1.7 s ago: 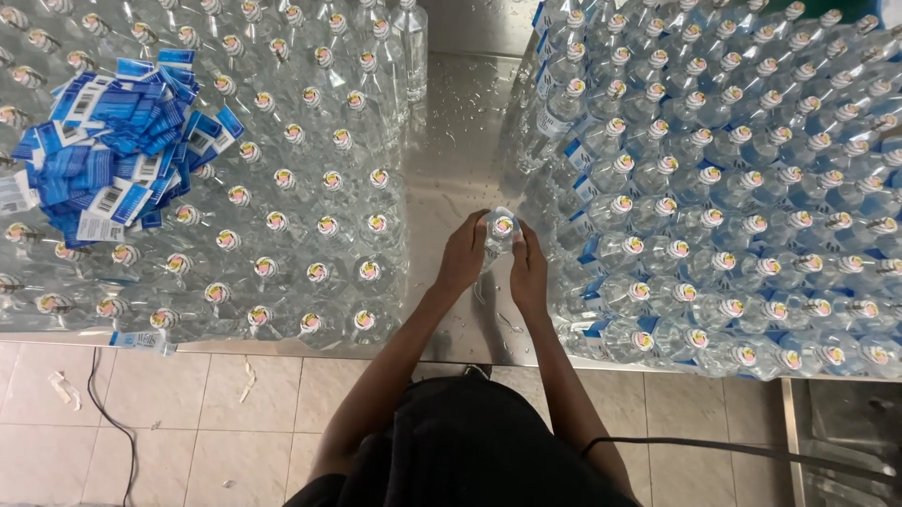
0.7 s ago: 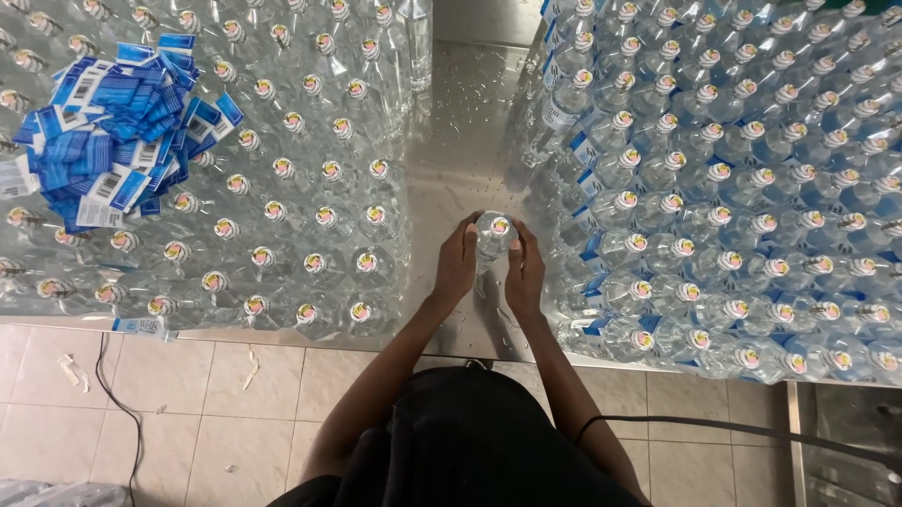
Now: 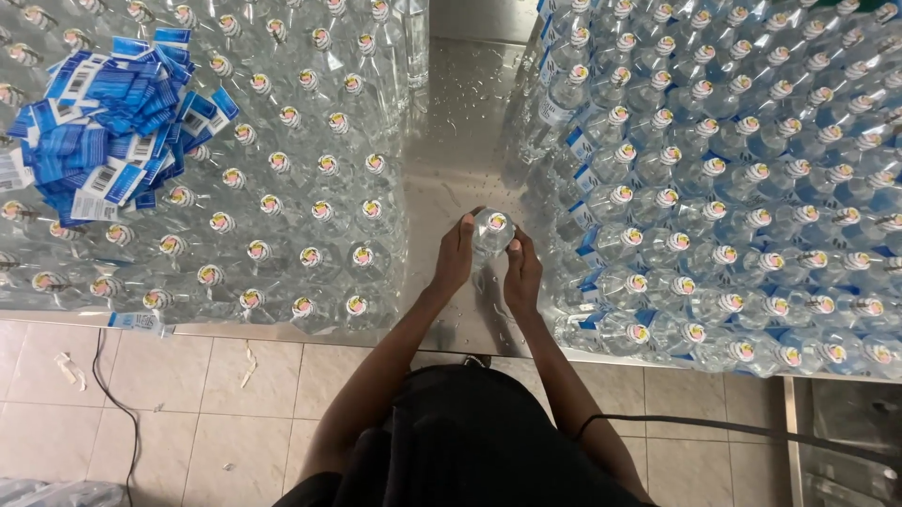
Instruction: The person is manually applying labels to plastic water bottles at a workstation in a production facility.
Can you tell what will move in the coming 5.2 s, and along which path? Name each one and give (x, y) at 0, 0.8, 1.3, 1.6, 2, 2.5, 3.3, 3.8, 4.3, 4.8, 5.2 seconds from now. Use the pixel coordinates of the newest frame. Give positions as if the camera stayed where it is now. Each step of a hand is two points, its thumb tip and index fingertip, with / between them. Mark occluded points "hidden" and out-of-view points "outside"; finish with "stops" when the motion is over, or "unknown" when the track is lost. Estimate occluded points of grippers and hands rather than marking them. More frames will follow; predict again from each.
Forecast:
clear plastic water bottle: (492, 231) (482, 232) (482, 231) (479, 234) (480, 234) (486, 234) (547, 140) stops
clear plastic water bottle: (378, 176) (378, 176) (378, 176) (378, 176) (378, 176) (378, 176) (378, 176) (378, 174) (437, 197) (467, 237) (477, 241)
blue and white sleeve label: hidden hidden hidden hidden hidden hidden hidden hidden (107, 174) (187, 226) (450, 283)
blue and white sleeve label: (489, 235) (479, 236) (479, 235) (472, 237) (475, 239) (476, 236) (545, 140) stops
left hand: (470, 215)/(482, 205) (459, 227)/(470, 211) (457, 230)/(468, 211) (454, 235)/(458, 220) (455, 231)/(461, 224) (464, 251)/(462, 223) (194, 335)/(216, 316) (111, 209)/(84, 178) (113, 195)/(111, 181) (171, 237)/(170, 242) (431, 268)/(430, 264)
right hand: (519, 242)/(512, 226) (483, 256)/(503, 221) (486, 255)/(501, 226) (505, 242)/(505, 233) (502, 242)/(504, 239) (468, 257)/(500, 239) (538, 166)/(552, 165) (384, 221)/(383, 176) (419, 234)/(427, 209) (451, 261)/(471, 228) (484, 307)/(487, 280)

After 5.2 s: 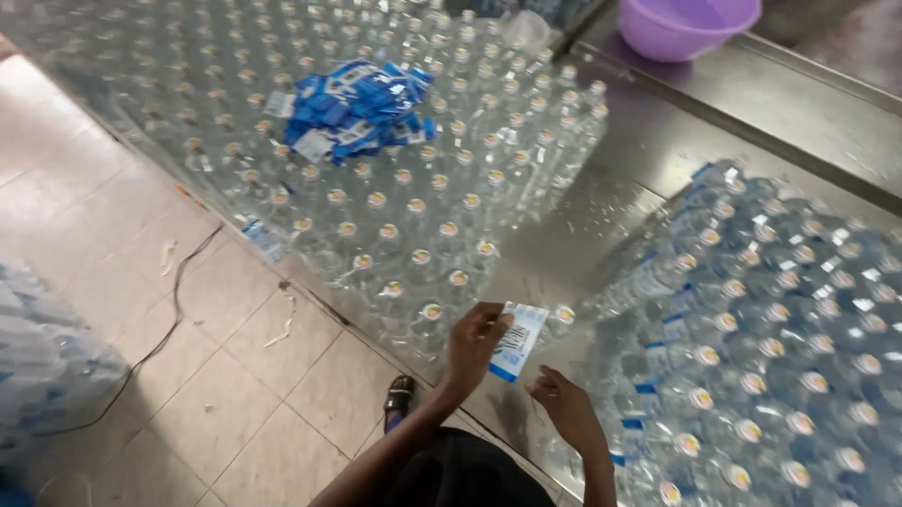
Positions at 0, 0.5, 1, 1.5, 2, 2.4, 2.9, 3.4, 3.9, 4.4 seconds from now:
blue and white sleeve label: (517, 341) (584, 425) (547, 402) (538, 365) (516, 344) (531, 335) (557, 351) (560, 341) (570, 313) (567, 320)
left hand: (509, 319)/(508, 316) (600, 396)/(599, 371) (567, 328)/(566, 386) (539, 311)/(526, 352) (527, 336)/(533, 298) (554, 350)/(542, 329) (553, 339)/(544, 336) (561, 339)/(550, 313) (569, 297)/(565, 287) (578, 304)/(590, 306)
right hand: (527, 385)/(540, 366) (619, 395)/(607, 405) (494, 410)/(524, 425) (575, 347)/(562, 370) (567, 347)/(573, 352) (529, 353)/(564, 346) (573, 358)/(587, 352) (580, 356)/(585, 346) (581, 339)/(588, 332) (605, 339)/(607, 330)

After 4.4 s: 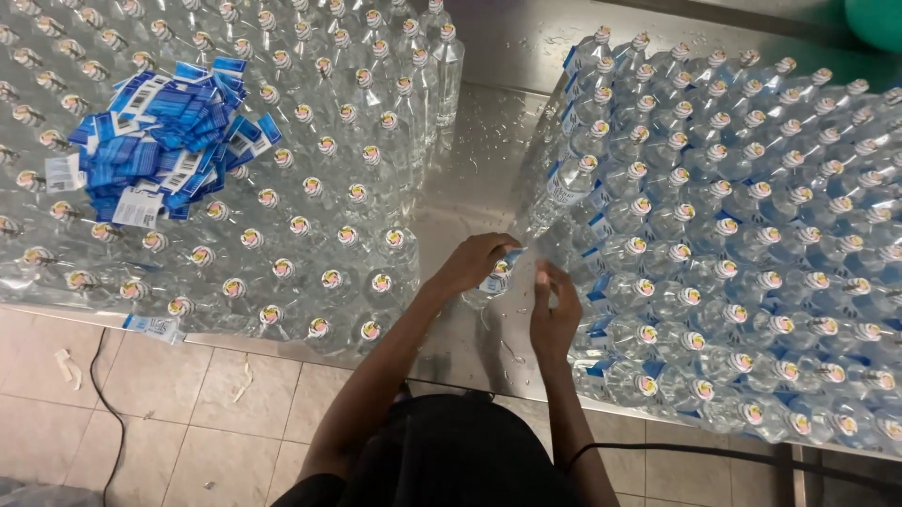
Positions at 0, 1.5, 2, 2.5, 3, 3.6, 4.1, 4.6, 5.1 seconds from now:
clear plastic water bottle: (492, 280) (498, 268) (504, 266) (507, 273) (501, 273) stops
left hand: (507, 248)/(519, 244) (487, 276)/(491, 244) (494, 268)/(499, 251) (497, 271)/(494, 245) (493, 268)/(493, 249) (481, 262)/(483, 249) (478, 268)/(484, 246) (483, 278)/(479, 252) (475, 283)/(473, 257)
right hand: (543, 276)/(542, 264) (502, 278)/(497, 254) (501, 285)/(494, 251) (487, 283)/(505, 253) (490, 289)/(507, 262) (497, 300)/(508, 298) (515, 265)/(507, 253) (515, 284)/(517, 262) (520, 279)/(516, 260)

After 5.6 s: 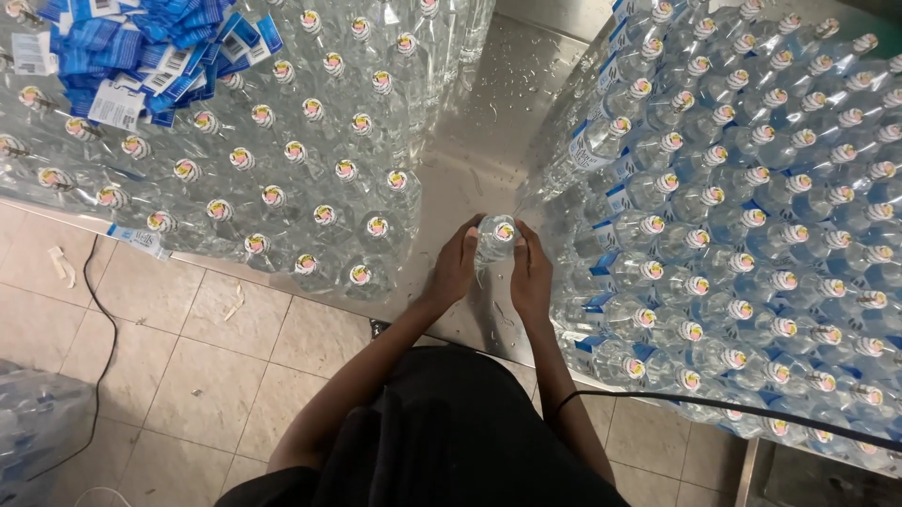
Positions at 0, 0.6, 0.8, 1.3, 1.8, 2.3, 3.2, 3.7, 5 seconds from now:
clear plastic water bottle: (498, 238) (496, 241) (498, 239) (496, 240) (494, 241) (493, 243) (572, 191) (578, 184) (578, 184)
clear plastic water bottle: (397, 193) (397, 193) (397, 193) (397, 193) (397, 193) (397, 193) (397, 193) (397, 193) (483, 238)
blue and white sleeve label: (493, 238) (483, 240) (491, 243) (488, 244) (484, 242) (484, 249) (566, 192) (573, 186) (573, 186)
left hand: (472, 228)/(482, 212) (473, 244)/(483, 215) (485, 256)/(485, 219) (474, 230)/(481, 215) (465, 234)/(475, 223) (465, 240)/(470, 225) (437, 317)/(454, 307) (152, 287)/(168, 270) (56, 69)/(54, 58)
right hand: (524, 238)/(518, 219) (521, 256)/(521, 228) (512, 266)/(519, 232) (526, 244)/(520, 225) (527, 256)/(522, 230) (464, 261)/(503, 234) (542, 207)/(593, 202) (531, 235)/(565, 212) (460, 261)/(477, 245)

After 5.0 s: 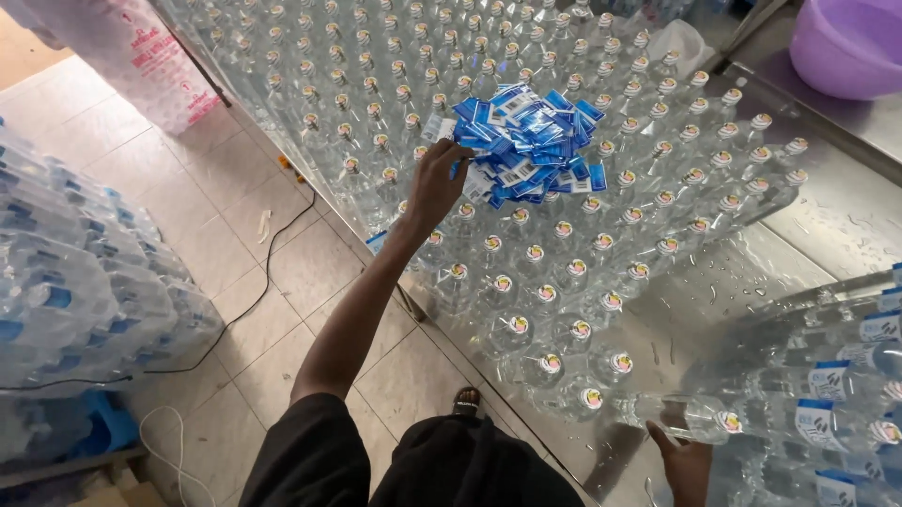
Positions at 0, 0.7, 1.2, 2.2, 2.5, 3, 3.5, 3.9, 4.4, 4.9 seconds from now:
clear plastic water bottle: (688, 417) (710, 420) stops
blue and white sleeve label: (468, 152) (622, 363) (697, 477) (706, 447) (719, 439) (727, 451) (705, 502) (756, 429) (730, 416) (723, 402)
left hand: (470, 158)/(476, 153) (610, 364)/(595, 342) (692, 441)/(705, 448) (720, 448)/(713, 417) (726, 440)/(701, 414) (729, 426)/(721, 414) (712, 442)/(686, 457) (735, 425)/(741, 412) (708, 390)/(723, 387) (703, 398)/(727, 384)
right hand: (649, 424)/(666, 415) (734, 486)/(782, 456) (738, 480)/(723, 479) (762, 433)/(746, 464) (723, 455)/(759, 433) (753, 460)/(763, 444) outside (742, 471)/(744, 467) (710, 442)/(716, 432) (747, 415)/(749, 404)

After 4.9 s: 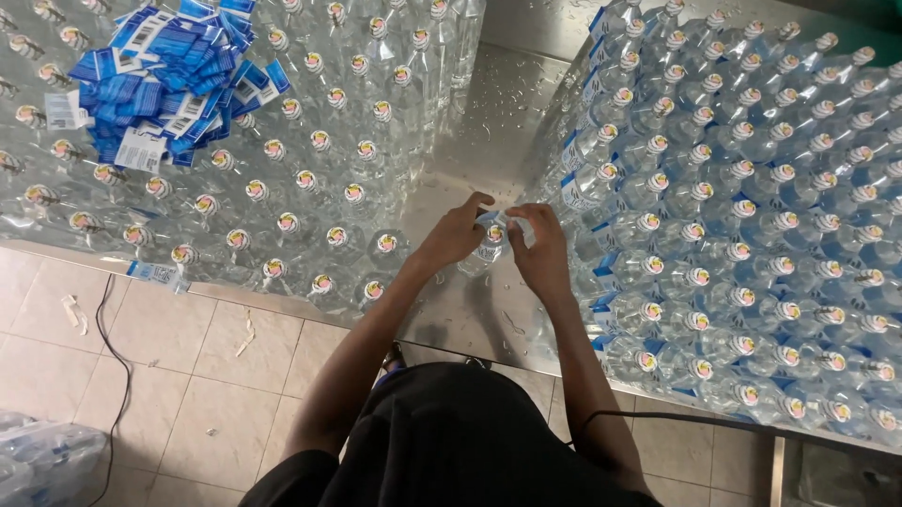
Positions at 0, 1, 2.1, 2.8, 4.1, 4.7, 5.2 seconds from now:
blue and white sleeve label: (492, 223) (492, 223) (490, 225) (489, 225) (487, 236) (484, 238) (480, 241)
left hand: (478, 229)/(492, 204) (482, 227)/(494, 206) (474, 235)/(480, 208) (472, 233)/(476, 212) (465, 230)/(473, 220) (465, 241)/(466, 221) (468, 246)/(468, 216)
right hand: (510, 222)/(508, 212) (508, 237)/(498, 212) (483, 265)/(487, 256) (505, 235)/(504, 217) (485, 251)/(504, 219) (486, 254)/(509, 222) (490, 257)/(503, 226)

